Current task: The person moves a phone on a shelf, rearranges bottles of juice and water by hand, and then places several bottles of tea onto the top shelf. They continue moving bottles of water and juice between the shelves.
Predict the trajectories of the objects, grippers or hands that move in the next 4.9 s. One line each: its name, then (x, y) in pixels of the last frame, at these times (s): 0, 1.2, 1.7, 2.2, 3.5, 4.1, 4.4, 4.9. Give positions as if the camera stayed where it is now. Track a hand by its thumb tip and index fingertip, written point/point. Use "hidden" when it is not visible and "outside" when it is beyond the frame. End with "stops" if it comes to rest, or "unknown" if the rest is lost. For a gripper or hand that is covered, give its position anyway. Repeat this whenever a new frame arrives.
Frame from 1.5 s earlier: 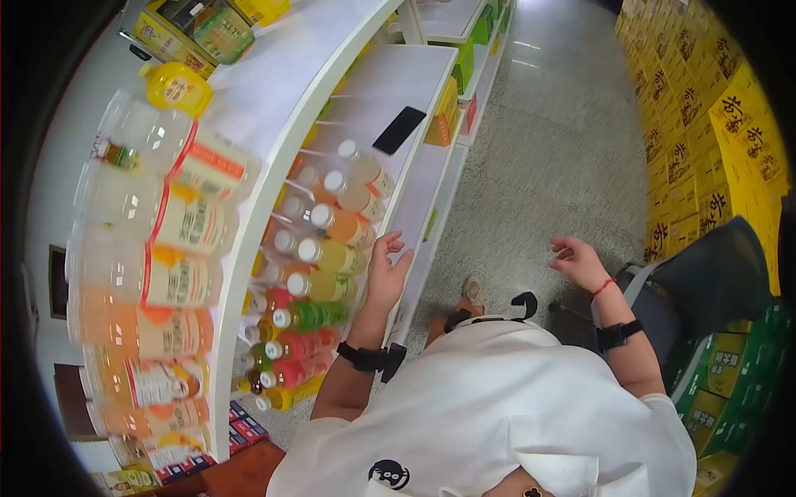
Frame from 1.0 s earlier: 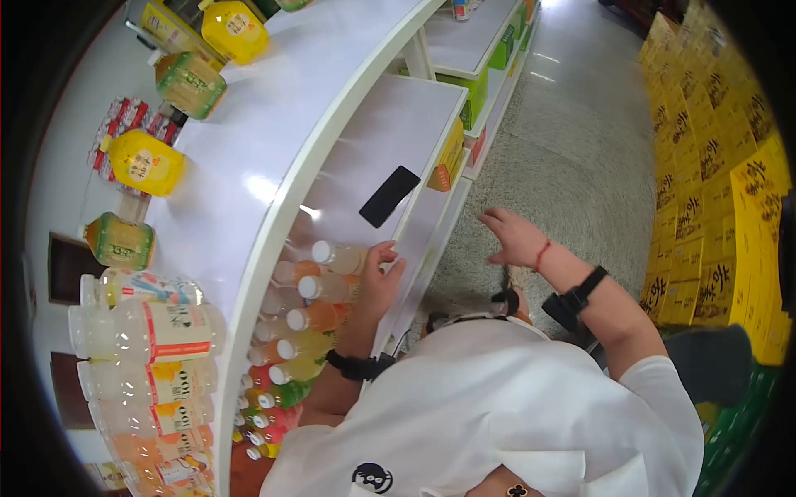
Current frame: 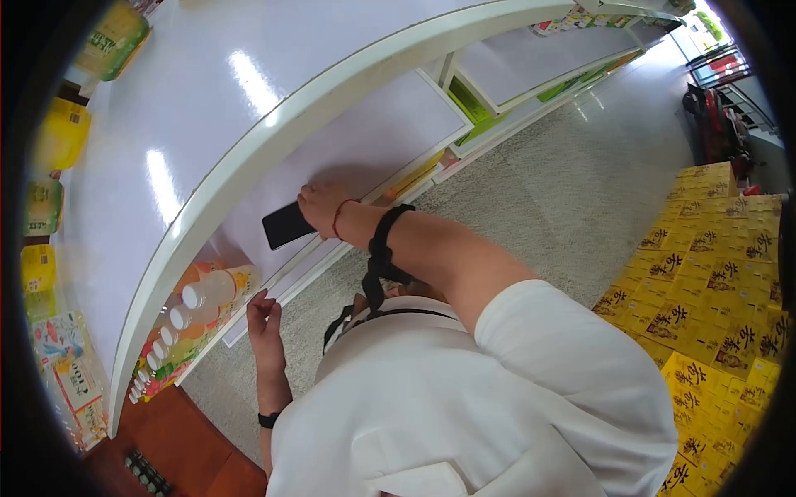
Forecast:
black smartphone: (294, 221) (443, 135) (501, 93) (520, 76) (534, 74) stops
clear bottle with blue and red label: hidden (544, 20) (544, 20) (544, 20) (544, 20) (546, 17) (545, 21) (508, 36)
left hand: (278, 308)/(268, 292) (400, 266)/(383, 258) (448, 305)/(428, 302) (520, 296)/(501, 298) (580, 119)/(566, 116) (563, 119)/(547, 119) (551, 123)/(534, 123) (538, 139)/(520, 140)
right hand: (328, 236)/(308, 199) (485, 143)/(467, 116) (536, 106)/(521, 78) (554, 89)/(540, 64) (578, 61)/(567, 38) outside (547, 6)/outside (502, 22)/(490, 5)

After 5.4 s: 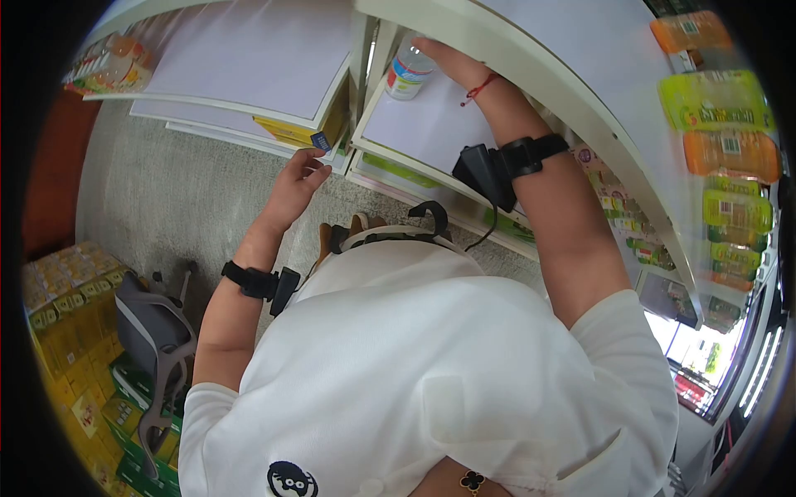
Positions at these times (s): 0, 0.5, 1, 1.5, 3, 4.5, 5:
clear bottle with blue and red label: (410, 68) (437, 75) stops
pink drink bottle: (574, 164) (574, 164) (574, 164) (537, 134) (379, 91) (355, 89) (366, 90)
left hand: (327, 169)/(324, 155) (384, 146)/(378, 131) (411, 168)/(403, 152) (398, 172)/(391, 152) (395, 133)/(371, 116) (386, 134)/(368, 121) (394, 140)/(376, 119)
right hand: (417, 38)/(429, 17) (489, 78)/(505, 63) (613, 156)/(623, 145) (561, 131)/(571, 117) (456, 62)/(454, 44) (624, 180)/(631, 171) (616, 164)/(623, 153)

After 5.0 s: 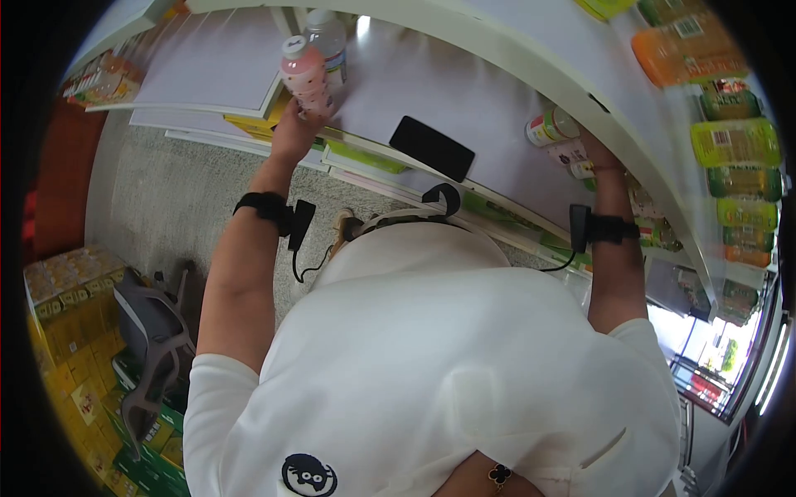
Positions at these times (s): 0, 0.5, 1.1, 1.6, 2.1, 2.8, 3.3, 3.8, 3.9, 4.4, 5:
black smartphone: (432, 148) (432, 148) (432, 148) (432, 148) (432, 148) (432, 148) (432, 148) (432, 148) (432, 148) (436, 149) (559, 204)
clear bottle with yellow-green label: (552, 127) (382, 93) (342, 93) stops
pink drink bottle: (567, 152) (567, 152) (567, 152) (567, 152) (567, 152) (412, 69) (360, 51) (366, 56) stops
left hand: (325, 117)/(310, 101) (318, 122)/(303, 98) (329, 132)/(304, 93) (339, 129)/(308, 95) (343, 129)/(306, 100) (340, 134)/(295, 100) (335, 134)/(299, 92) (340, 133)/(304, 93) (340, 133)/(303, 95) (343, 134)/(306, 107) (365, 150)/(314, 129)
right hand: (577, 112)/(585, 100) (387, 75)/(389, 53) (326, 84)/(324, 60) (538, 98)/(542, 73) (592, 122)/(601, 107) (412, 44)/(421, 29) (347, 30)/(352, 28) (375, 54)/(388, 42) (412, 107)/(427, 73) (461, 185)/(466, 148) (563, 236)/(575, 209)

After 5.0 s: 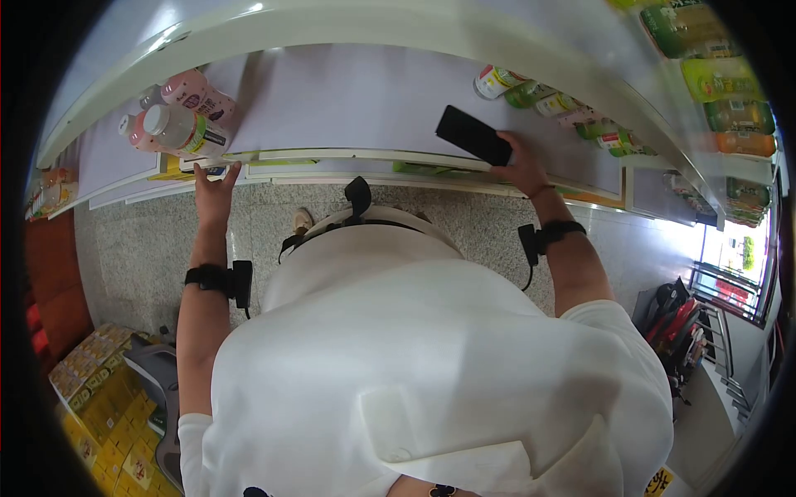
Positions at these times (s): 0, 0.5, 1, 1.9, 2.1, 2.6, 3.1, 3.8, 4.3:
clear bottle with yellow-green label: (499, 81) (499, 81) (505, 74) (216, 126) stops
green tea bottle with green cap: (527, 94) (527, 94) (527, 94) (527, 94) (527, 94) (527, 94) (527, 94) (527, 94) (390, 63)
left hand: (238, 165)/(197, 164) (248, 170)/(206, 171) (234, 159)/(205, 151) (218, 169)/(186, 149) (217, 171)/(182, 146) (221, 174)/(190, 146) (232, 188)/(198, 167) (233, 166)/(198, 152) (234, 167)/(200, 151)
right hand: (494, 171)/(498, 135) (534, 102)/(551, 87) (527, 47)/(540, 31) (187, 131)/(205, 96) (184, 131)/(200, 96) (187, 134)/(201, 97) (274, 149)/(270, 107) (561, 75)/(567, 69) (404, 27)/(413, 7)

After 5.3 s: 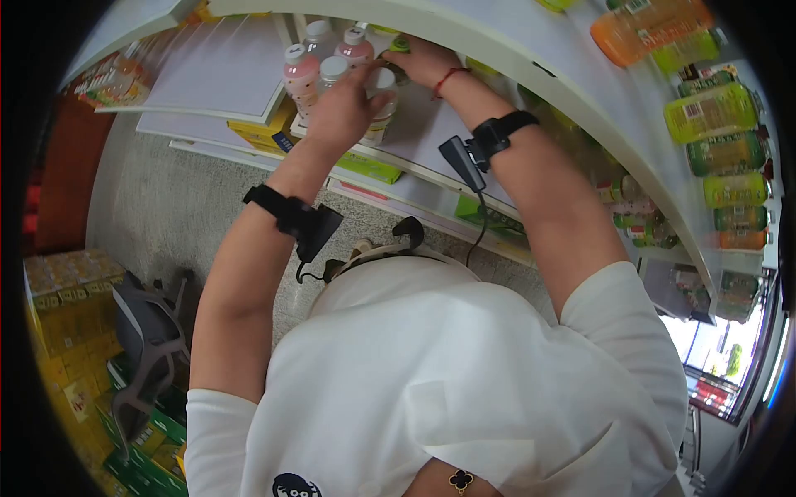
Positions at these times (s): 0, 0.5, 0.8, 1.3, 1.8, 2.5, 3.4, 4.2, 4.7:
green tea bottle with green cap: (398, 56) (405, 83) (412, 74) stops
clear bottle with yellow-green label: (609, 194) (609, 194) (609, 194) (609, 194) (606, 182) (426, 123) (409, 114) stops
right hand: (379, 58)/(396, 41) (411, 77)/(419, 69) (574, 151)/(579, 139) (641, 186)/(647, 181) (629, 169)/(636, 159) (435, 121)/(448, 97) (409, 114)/(430, 83) (652, 204)/(657, 194) (644, 191)/(648, 181)

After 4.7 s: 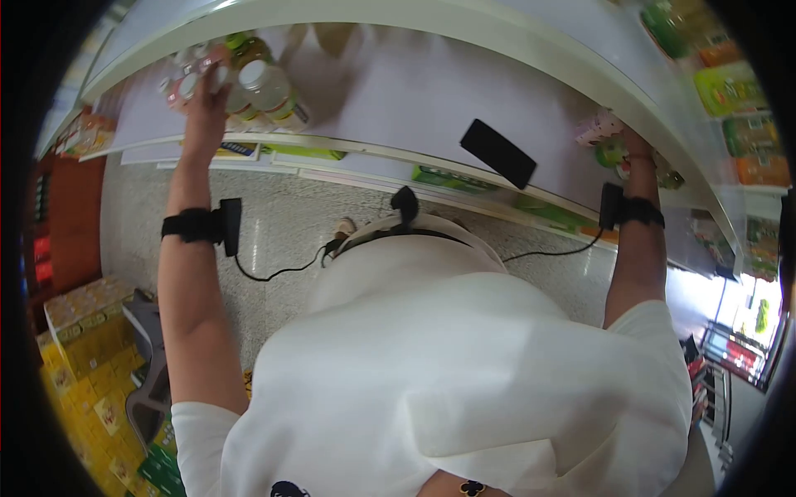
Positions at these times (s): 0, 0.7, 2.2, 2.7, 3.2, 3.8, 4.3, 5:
pink drink bottle: (599, 129) (316, 69) (289, 59) stops
green tea bottle with green cap: (611, 153) (611, 153) (611, 153) (611, 153) (522, 98) (317, 102) (315, 102) (310, 103)
right hand: (625, 115)/(628, 102) (292, 44)/(303, 28) (628, 133)/(640, 129) (645, 140)/(654, 131) (555, 83)/(571, 68) (289, 92)/(305, 70) (281, 96)/(302, 76) (644, 152)/(652, 144)

